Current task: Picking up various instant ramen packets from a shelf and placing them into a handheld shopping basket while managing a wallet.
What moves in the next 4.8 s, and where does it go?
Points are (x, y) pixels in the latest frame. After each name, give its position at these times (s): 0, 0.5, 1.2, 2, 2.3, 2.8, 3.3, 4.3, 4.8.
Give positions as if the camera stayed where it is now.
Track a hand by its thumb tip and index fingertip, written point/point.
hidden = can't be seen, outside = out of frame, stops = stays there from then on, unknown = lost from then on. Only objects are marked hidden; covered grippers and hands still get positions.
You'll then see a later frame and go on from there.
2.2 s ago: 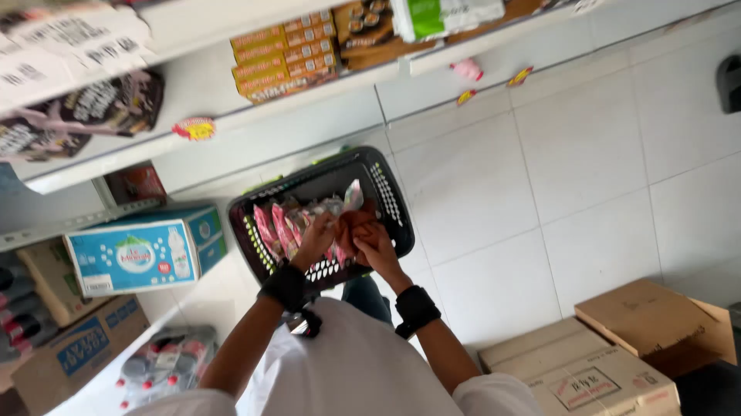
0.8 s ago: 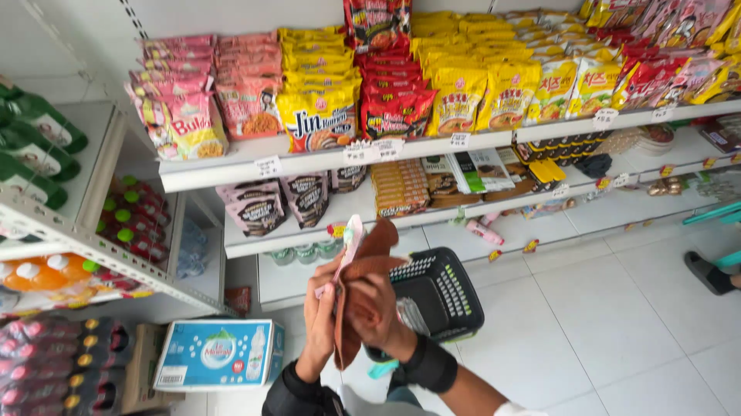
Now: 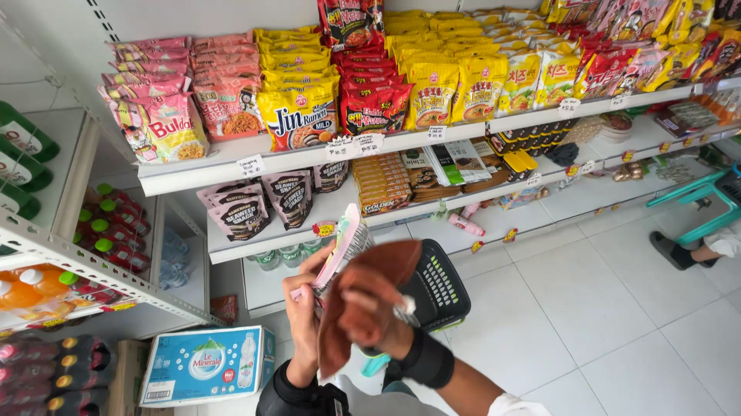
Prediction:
brown cleaning cloth: (361, 295) (367, 311) (390, 236) (442, 309) (452, 300) (446, 267) (446, 258) (422, 306) (422, 306)
pink Buldak ramen packet: (339, 248) (332, 271) (389, 291) (417, 287) (445, 251) (434, 289) (427, 279) (404, 256) (263, 169)
left hand: (301, 290)/(317, 279) (275, 290)/(294, 281) (318, 273)/(328, 279) (404, 255)/(424, 257) (433, 265)/(424, 238) (434, 275)/(432, 260) (426, 259)/(433, 251) (373, 245)/(391, 241) (225, 204)/(223, 182)
right hand: (343, 331)/(347, 314) (340, 344)/(337, 314) (396, 263)/(379, 240) (436, 295)/(448, 266) (462, 269)/(470, 255) (452, 238)/(455, 218) (451, 240)/(460, 217) (432, 268)/(423, 250) (301, 174)/(299, 150)

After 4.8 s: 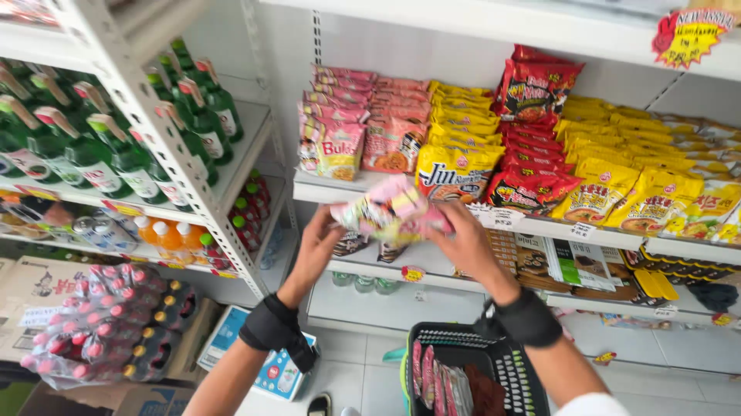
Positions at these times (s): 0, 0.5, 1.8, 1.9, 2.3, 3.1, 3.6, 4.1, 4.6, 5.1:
brown cleaning cloth: (484, 393) (484, 393) (484, 393) (484, 393) (484, 393) (484, 393) (484, 393) (484, 393) (458, 378) (452, 378)
pink Buldak ramen packet: (390, 213) (323, 146) (318, 141) (314, 142) (314, 145) (367, 124) stops
left hand: (343, 231)/(349, 209) (312, 147)/(296, 105) (320, 149)/(299, 107) (315, 154)/(295, 99) (313, 146)/(300, 104) (353, 186)/(354, 169) (430, 357)/(430, 348) (417, 400)/(412, 393) (410, 398)/(402, 390) (425, 387)/(410, 370)
right hand: (425, 231)/(431, 207) (352, 150)/(346, 124) (340, 152)/(336, 118) (340, 150)/(335, 116) (340, 142)/(340, 117) (367, 163)/(367, 155) (459, 361)/(456, 354) (456, 405)/(455, 403) (455, 385)/(456, 385) (440, 397)/(445, 395)

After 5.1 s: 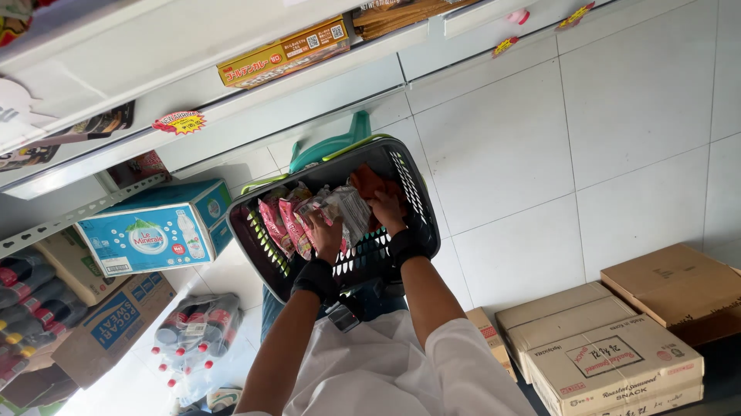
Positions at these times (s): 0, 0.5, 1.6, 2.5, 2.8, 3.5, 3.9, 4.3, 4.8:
brown cleaning cloth: (370, 184) (364, 179) (348, 183) (145, 415) (232, 309) outside (258, 355) (324, 346) (471, 278)
pink Buldak ramen packet: hidden (314, 208) (319, 210) (155, 414) outside (80, 374) (141, 335) (202, 346) (369, 302)
left hand: (340, 217)/(318, 208) (342, 205)/(326, 205) (316, 216)/(305, 220) (175, 411)/(157, 401) outside outside/(145, 379) (141, 385)/(162, 353) (184, 395)/(185, 340) (307, 303)/(314, 242)
right hand: (369, 200)/(376, 190) (359, 203)/(376, 188) (370, 206)/(367, 211) outside (222, 375)/(220, 343) outside outside outside (472, 298)/(482, 236)

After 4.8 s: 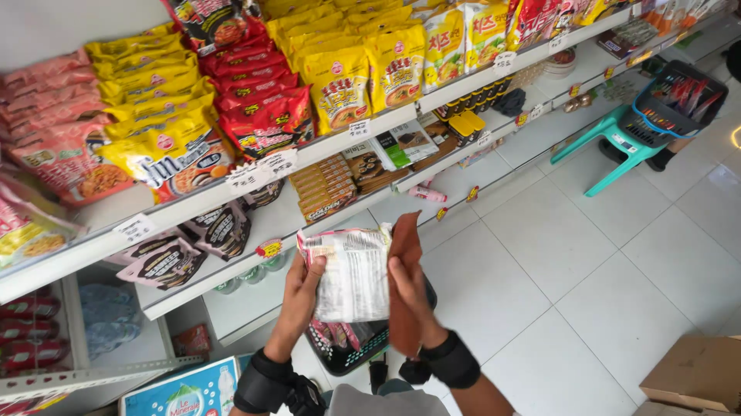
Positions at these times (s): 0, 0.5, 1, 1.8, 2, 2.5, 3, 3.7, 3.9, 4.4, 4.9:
brown cleaning cloth: (405, 277) (382, 266) (382, 245) (385, 259) (366, 265) (387, 256) (367, 306) stops
pink Buldak ramen packet: (348, 274) (357, 275) (344, 280) (357, 283) (332, 254) (350, 274) (330, 273) (72, 221) (14, 218) (7, 219) outside
left hand: (320, 260)/(321, 242) (334, 260)/(359, 254) (339, 278)/(336, 258) (372, 302)/(357, 260) (358, 298)/(359, 275) (363, 296)/(349, 270) (303, 270)/(314, 254) (64, 267)/(55, 252) (82, 257)/(62, 236) (81, 259)/(74, 240) outside
right hand: (395, 261)/(394, 240) (383, 255)/(377, 239) (373, 246)/(369, 224) (385, 240)/(376, 227) (359, 308)/(352, 283) (394, 235)/(390, 235) (355, 276)/(342, 264) (107, 217)/(87, 183) (56, 214)/(22, 175) (59, 210)/(23, 179) (1, 220)/outside

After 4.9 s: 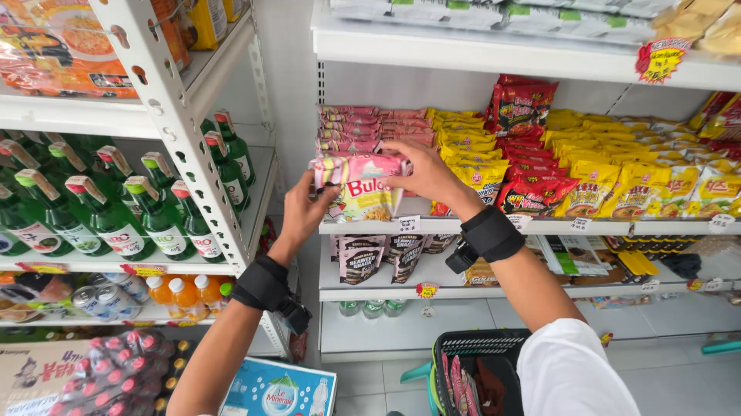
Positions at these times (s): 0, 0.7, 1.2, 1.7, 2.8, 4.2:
pink Buldak ramen packet: (360, 185) (352, 91) (352, 78) (356, 85) (358, 105) (343, 132)
left hand: (339, 189)/(325, 178) (338, 73)/(310, 49) (332, 58)/(327, 41) (339, 87)/(344, 64) (350, 132)/(352, 106) (320, 154)/(322, 128)
right hand: (381, 185)/(378, 151) (377, 79)/(382, 61) (377, 65)/(379, 50) (377, 68)/(383, 59) (389, 116)/(391, 99) (366, 149)/(353, 125)

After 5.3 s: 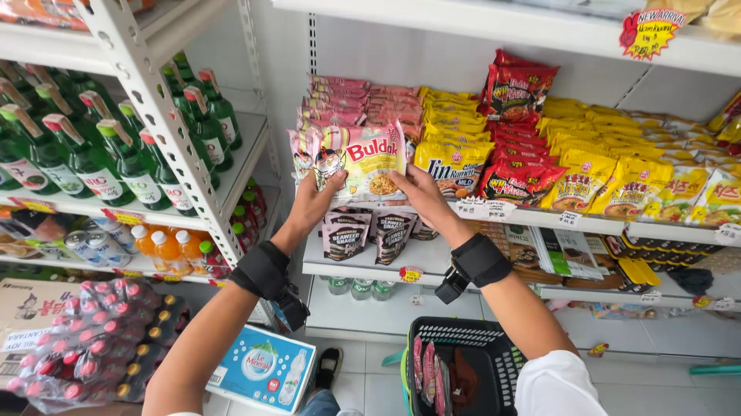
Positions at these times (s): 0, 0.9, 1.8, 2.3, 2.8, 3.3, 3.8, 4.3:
pink Buldak ramen packet: (360, 162) (380, 236) (368, 58) (365, 65) (365, 64) (371, 52) hidden hidden
left hand: (343, 178)/(343, 172) (353, 243)/(349, 215) (345, 43)/(355, 7) (346, 53)/(349, 28) (345, 51)/(352, 17) (388, 100)/(386, 75) (410, 341)/(411, 332) (416, 391)/(414, 385)
right hand: (395, 175)/(387, 168) (403, 231)/(401, 203) (393, 52)/(402, 28) (387, 59)/(392, 40) (394, 54)/(396, 24) (395, 108)/(397, 96) (439, 340)/(436, 334) (440, 403)/(446, 400)

